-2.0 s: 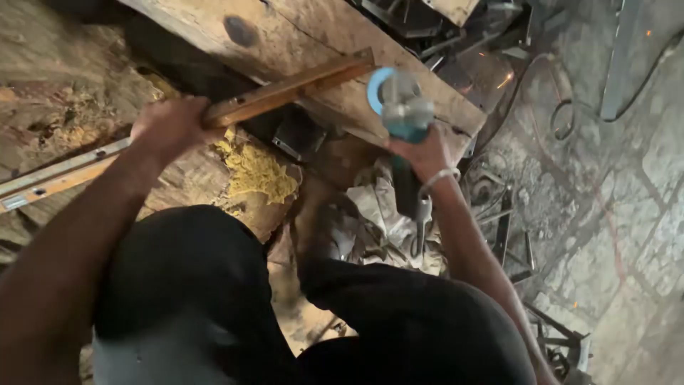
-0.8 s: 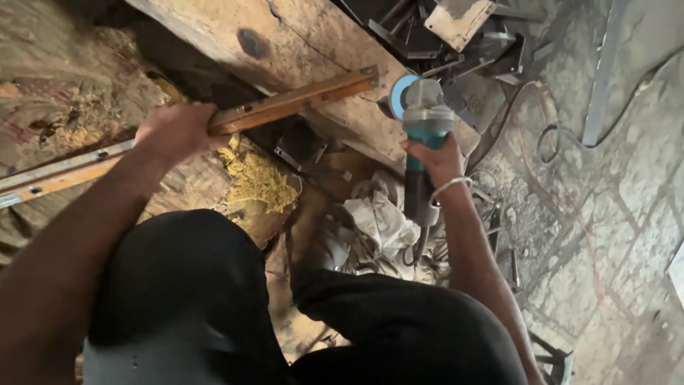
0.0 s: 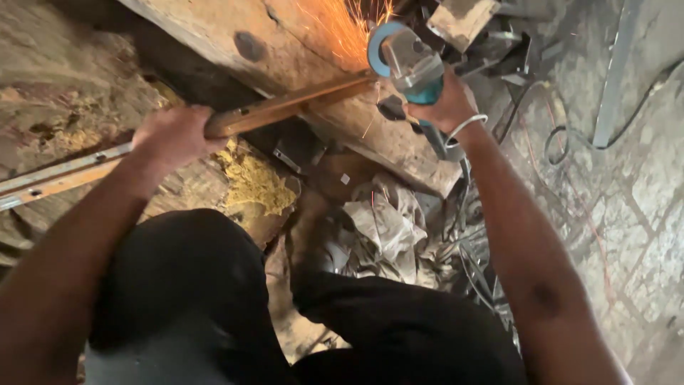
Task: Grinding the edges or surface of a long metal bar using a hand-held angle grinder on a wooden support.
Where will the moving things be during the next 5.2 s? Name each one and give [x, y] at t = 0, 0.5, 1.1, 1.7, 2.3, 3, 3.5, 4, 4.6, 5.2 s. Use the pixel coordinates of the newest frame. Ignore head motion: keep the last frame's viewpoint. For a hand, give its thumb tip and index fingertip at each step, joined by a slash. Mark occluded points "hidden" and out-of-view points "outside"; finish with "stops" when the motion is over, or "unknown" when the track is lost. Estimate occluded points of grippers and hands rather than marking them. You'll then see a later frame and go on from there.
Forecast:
teal angle grinder with blue disc: [421, 86] [423, 126] [424, 140] [426, 144] [429, 154] [413, 114] [411, 113] [409, 117] [408, 116] [417, 115]
long rusty metal bar: [217, 126] [221, 128] [229, 135] [228, 148] [237, 135] [241, 133] [240, 130] [239, 128] [239, 132] [241, 126]
left hand: [228, 148]/[212, 137] [230, 147]/[211, 129] [241, 156]/[220, 135] [241, 166]/[219, 147] [249, 147]/[234, 143] [247, 153]/[231, 136] stops
right hand: [406, 109]/[428, 62] [412, 131]/[416, 117] [436, 145]/[412, 145] [441, 148]/[409, 151] [422, 165]/[420, 157] [393, 133]/[431, 115] [394, 133]/[432, 117] [389, 137]/[429, 116] [390, 137]/[430, 117] [398, 135]/[434, 117]

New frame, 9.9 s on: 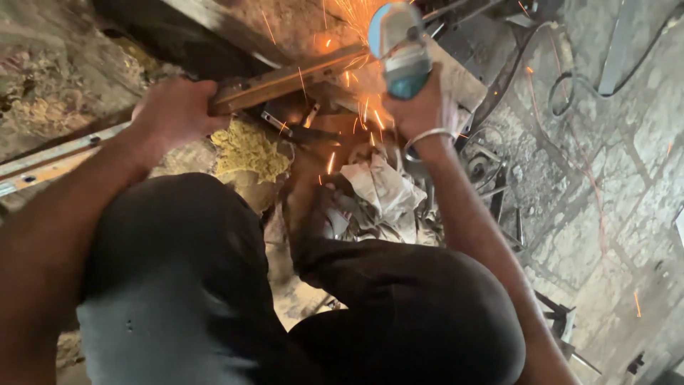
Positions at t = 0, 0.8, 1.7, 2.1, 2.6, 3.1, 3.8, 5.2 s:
teal angle grinder with blue disc: [406, 71] [406, 73] [416, 69] [410, 69] [420, 68] [414, 89] [407, 90] [410, 72]
long rusty metal bar: [219, 101] [219, 94] [220, 97] [220, 96] [224, 96] [215, 99] [217, 92] [208, 109]
left hand: [230, 123]/[214, 114] [230, 116]/[208, 100] [228, 118]/[208, 108] [227, 119]/[207, 107] [226, 116]/[205, 106] [223, 123]/[206, 107] [225, 115]/[205, 98] [429, 99]/[427, 114]
right hand: [387, 92]/[429, 69] [388, 92]/[429, 71] [393, 90]/[435, 67] [391, 89]/[437, 62] [400, 93]/[440, 73] [392, 103]/[422, 83] [384, 108]/[414, 91] [397, 100]/[440, 72]

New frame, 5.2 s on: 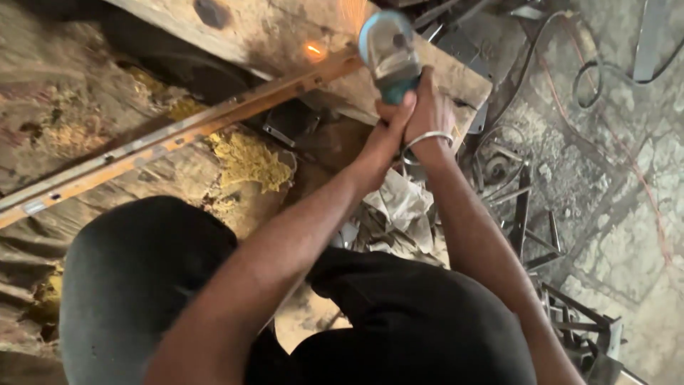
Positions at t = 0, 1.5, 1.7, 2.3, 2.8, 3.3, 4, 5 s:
teal angle grinder with blue disc: [395, 75] [462, 93] [460, 90] [415, 72] [387, 72] [381, 70] [381, 72] [387, 73]
long rusty metal bar: [192, 127] [229, 138] [229, 139] [261, 163] stops
left hand: [412, 101]/[419, 116] [239, 142]/[234, 131] [241, 112]/[208, 113] [408, 107]/[428, 127] [394, 92]/[405, 97] [390, 93]/[410, 102] [392, 95]/[401, 102] [394, 96]/[403, 113]
right hand: [385, 104]/[430, 71] [440, 104]/[459, 84] [437, 97]/[455, 79] [392, 100]/[435, 71] [395, 93]/[419, 70] [396, 94]/[417, 66] [393, 96]/[413, 67] [393, 94]/[411, 77]

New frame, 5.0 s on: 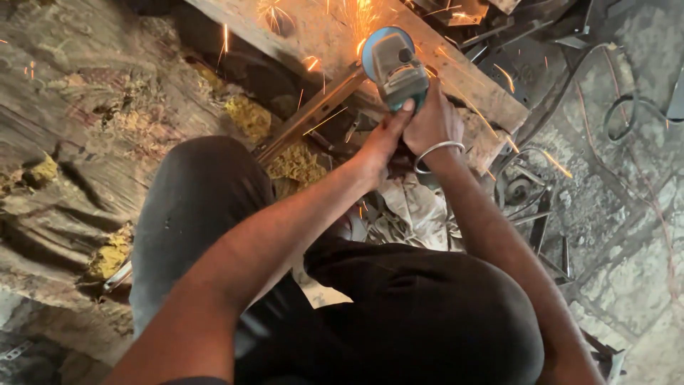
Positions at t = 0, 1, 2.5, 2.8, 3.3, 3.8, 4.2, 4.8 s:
left hand: [408, 104]/[417, 123] [410, 104]/[414, 123] [404, 103]/[414, 115] [410, 105]/[414, 125] [406, 105]/[416, 127] [405, 101]/[413, 118] [406, 110]/[415, 121] [411, 108]/[408, 134]
right hand: [407, 104]/[427, 89] [409, 104]/[430, 85] [409, 105]/[428, 87] [407, 104]/[427, 86] [408, 102]/[429, 84] [407, 101]/[431, 73] [408, 110]/[427, 91] [411, 111]/[434, 75]

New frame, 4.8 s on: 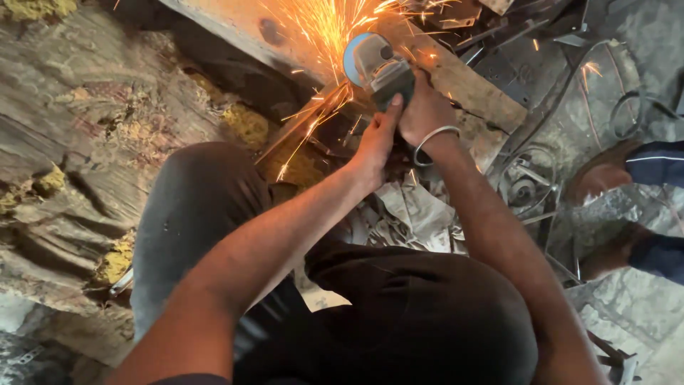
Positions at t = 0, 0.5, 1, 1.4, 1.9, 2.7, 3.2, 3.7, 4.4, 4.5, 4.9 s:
left hand: [397, 97]/[396, 124] [393, 104]/[409, 128] [394, 95]/[412, 111] [392, 100]/[420, 126] [395, 96]/[419, 119] [395, 97]/[407, 112] [399, 96]/[407, 116] [393, 98]/[406, 113] [391, 100]/[404, 114] [393, 99]/[407, 108] [387, 100]/[406, 115]
right hand: [399, 103]/[420, 67] [399, 107]/[419, 74] [400, 102]/[415, 75] [398, 107]/[420, 73] [398, 101]/[424, 70] [397, 100]/[420, 75] [399, 99]/[421, 81] [398, 99]/[422, 76] [393, 101]/[416, 75] stops

